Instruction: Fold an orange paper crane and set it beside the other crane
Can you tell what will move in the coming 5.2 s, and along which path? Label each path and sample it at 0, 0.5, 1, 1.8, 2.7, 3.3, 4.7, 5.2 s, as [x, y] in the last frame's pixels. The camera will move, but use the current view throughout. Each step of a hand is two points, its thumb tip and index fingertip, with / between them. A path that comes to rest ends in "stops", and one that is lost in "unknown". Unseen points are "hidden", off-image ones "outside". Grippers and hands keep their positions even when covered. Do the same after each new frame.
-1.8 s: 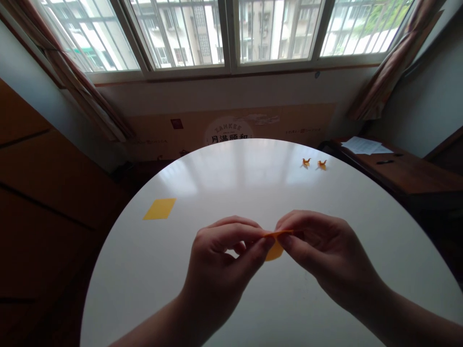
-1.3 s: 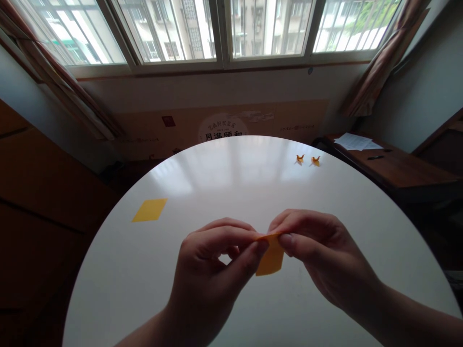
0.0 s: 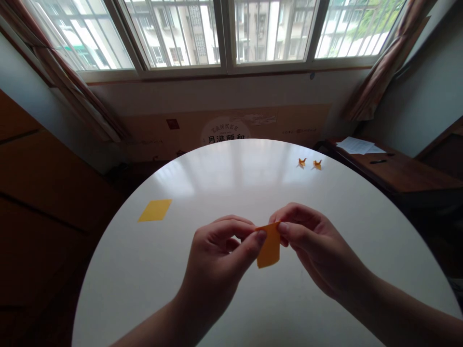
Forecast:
folded orange paper: [268, 245] [272, 240] [266, 247] [250, 223] [267, 241] [263, 243] [266, 245] [267, 245]
left hand: [267, 234]/[268, 243] [269, 227]/[265, 230] [264, 227]/[262, 232] [240, 205]/[237, 208] [262, 228]/[261, 234] [265, 231]/[261, 237] [270, 234]/[268, 240] [270, 234]/[270, 240]
right hand: [275, 227]/[278, 232] [271, 220]/[274, 228] [262, 230]/[262, 235] [267, 219]/[260, 209] [266, 237]/[277, 249] [267, 239]/[267, 239] [268, 243]/[267, 234] [268, 241]/[267, 232]

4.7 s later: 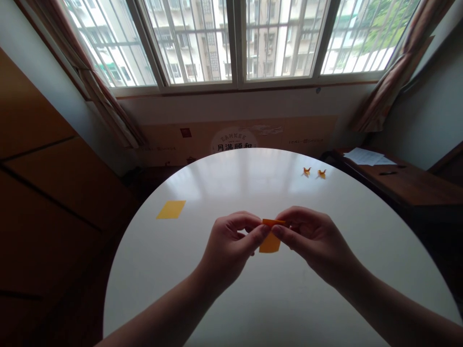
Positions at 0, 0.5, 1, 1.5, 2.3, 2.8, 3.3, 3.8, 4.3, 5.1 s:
folded orange paper: [271, 237] [271, 237] [269, 234] [268, 234] [276, 229] [272, 232] [267, 234] [263, 238] [242, 205] [259, 223]
left hand: [273, 227]/[272, 234] [274, 228]/[273, 234] [273, 227]/[273, 231] [271, 225]/[270, 230] [276, 239]/[273, 248] [266, 226]/[265, 229] [264, 221]/[261, 231] [263, 218]/[260, 227] [229, 192]/[226, 199] [256, 213]/[255, 221]
right hand: [272, 235]/[271, 229] [272, 234]/[271, 227] [269, 235]/[271, 227] [274, 222]/[269, 221] [277, 212]/[278, 221] [272, 215]/[269, 223] [266, 221]/[263, 227] [261, 231]/[263, 239] [273, 211]/[272, 217] [265, 214]/[267, 227]

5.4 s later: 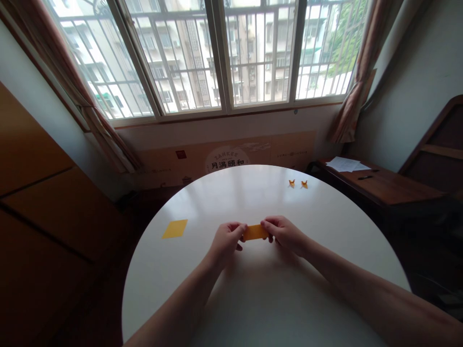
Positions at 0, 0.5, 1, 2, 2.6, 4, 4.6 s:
folded orange paper: [255, 232] [260, 240] [265, 250] [251, 227] [259, 240] [270, 214] [255, 225]
left hand: [248, 225]/[251, 232] [257, 232]/[256, 239] [260, 239]/[259, 246] [247, 219]/[245, 226] [258, 231]/[255, 235] [240, 224]/[238, 226] [247, 220]/[247, 233]
right hand: [260, 222]/[262, 234] [257, 234]/[257, 234] [261, 243]/[263, 244] [273, 217]/[275, 220] [261, 229]/[264, 236] [276, 205]/[277, 212] [266, 215]/[267, 224]

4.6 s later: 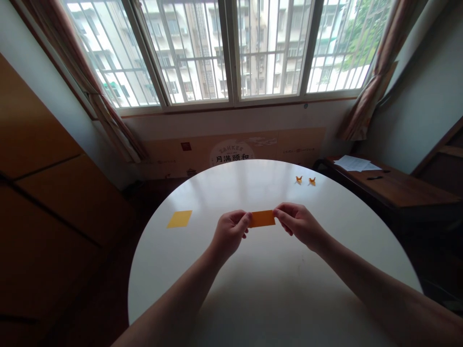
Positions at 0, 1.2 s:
folded orange paper: [261, 219] [251, 219]
right hand: [272, 210]/[273, 219] [268, 218]/[266, 212]

